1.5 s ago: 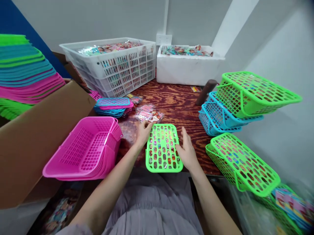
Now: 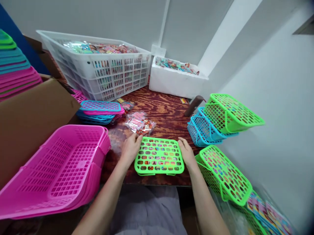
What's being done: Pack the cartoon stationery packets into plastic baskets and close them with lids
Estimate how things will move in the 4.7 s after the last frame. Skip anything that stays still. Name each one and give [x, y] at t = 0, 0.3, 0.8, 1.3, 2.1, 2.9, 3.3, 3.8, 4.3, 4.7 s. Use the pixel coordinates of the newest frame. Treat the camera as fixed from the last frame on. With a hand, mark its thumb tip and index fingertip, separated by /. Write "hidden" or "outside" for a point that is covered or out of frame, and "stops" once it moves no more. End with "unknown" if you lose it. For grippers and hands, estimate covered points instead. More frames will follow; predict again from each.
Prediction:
green lidded basket filled with packets: [159, 156] [159, 158] [158, 163] [157, 166] [160, 162] [159, 163] [160, 163] [157, 158] [168, 165] [190, 183]
left hand: [141, 137]/[138, 143] [143, 136]/[139, 141] [142, 139]/[143, 141] [150, 141]/[145, 146] [145, 140]/[144, 142] [139, 173]/[133, 182] [137, 169]/[133, 179] [138, 155]/[139, 147] [148, 162]/[145, 148] [169, 170]/[165, 149]
right hand: [178, 141]/[176, 141] [173, 140]/[172, 145] [172, 144]/[171, 148] [155, 143]/[156, 147] [172, 142]/[169, 139] [156, 172]/[155, 158] [144, 178]/[145, 162] [156, 155]/[156, 143] [185, 161]/[177, 159] [221, 192]/[211, 180]

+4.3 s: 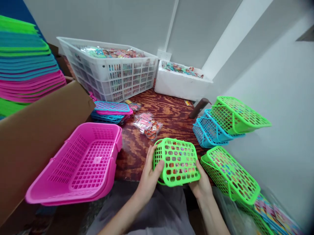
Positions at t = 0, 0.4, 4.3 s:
green lidded basket filled with packets: [177, 162] [195, 178] hidden
nested stack of green, blue and pink baskets: [27, 69] hidden [25, 85]
left hand: [161, 158]/[155, 146] [184, 164]/[175, 146] outside
right hand: [193, 159]/[184, 157] [231, 187]/[219, 177] unknown

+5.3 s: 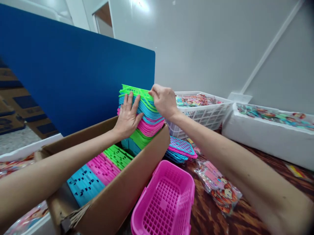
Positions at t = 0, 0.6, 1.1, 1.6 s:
nested stack of green, blue and pink baskets: [141, 117] [138, 119] [140, 120] [144, 123]
left hand: [143, 112]/[139, 95] [138, 119]/[136, 103] unknown
right hand: [148, 93]/[149, 98] [200, 168]/[193, 164] outside/[213, 230] outside

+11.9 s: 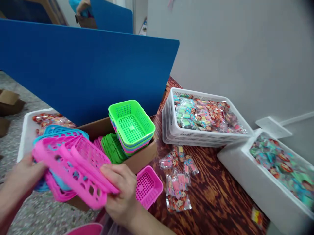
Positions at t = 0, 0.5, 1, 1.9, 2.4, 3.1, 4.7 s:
large white slotted crate of packets: [205, 119] [205, 119] [205, 119] [205, 119] [205, 119] [205, 117] [204, 125]
stack of pink and blue lids: [71, 166] [83, 154] [100, 160] stops
bunch of pink cartoon stationery packets: [178, 183] [178, 183] [187, 184] [180, 175] [181, 183] [174, 163] [174, 163]
right hand: [97, 191]/[98, 170] [103, 176]/[111, 154] [179, 206]/[174, 198] [188, 157]/[190, 151] [188, 190]/[189, 183] [237, 139]/[235, 130] [233, 126]/[235, 127]

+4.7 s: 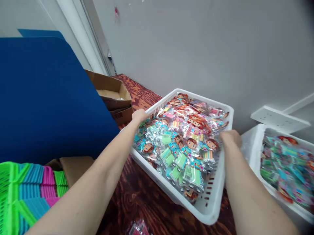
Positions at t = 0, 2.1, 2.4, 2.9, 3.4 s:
large white slotted crate of packets: [181, 147] [183, 165] [187, 163] [183, 164] [185, 179]
bunch of pink cartoon stationery packets: [139, 228] [139, 228] outside outside hidden
left hand: [151, 115]/[145, 114] [138, 170]/[136, 170] [138, 170]/[138, 170] [138, 169]/[139, 169] [143, 133]/[133, 123]
right hand: [222, 135]/[226, 135] outside outside outside outside

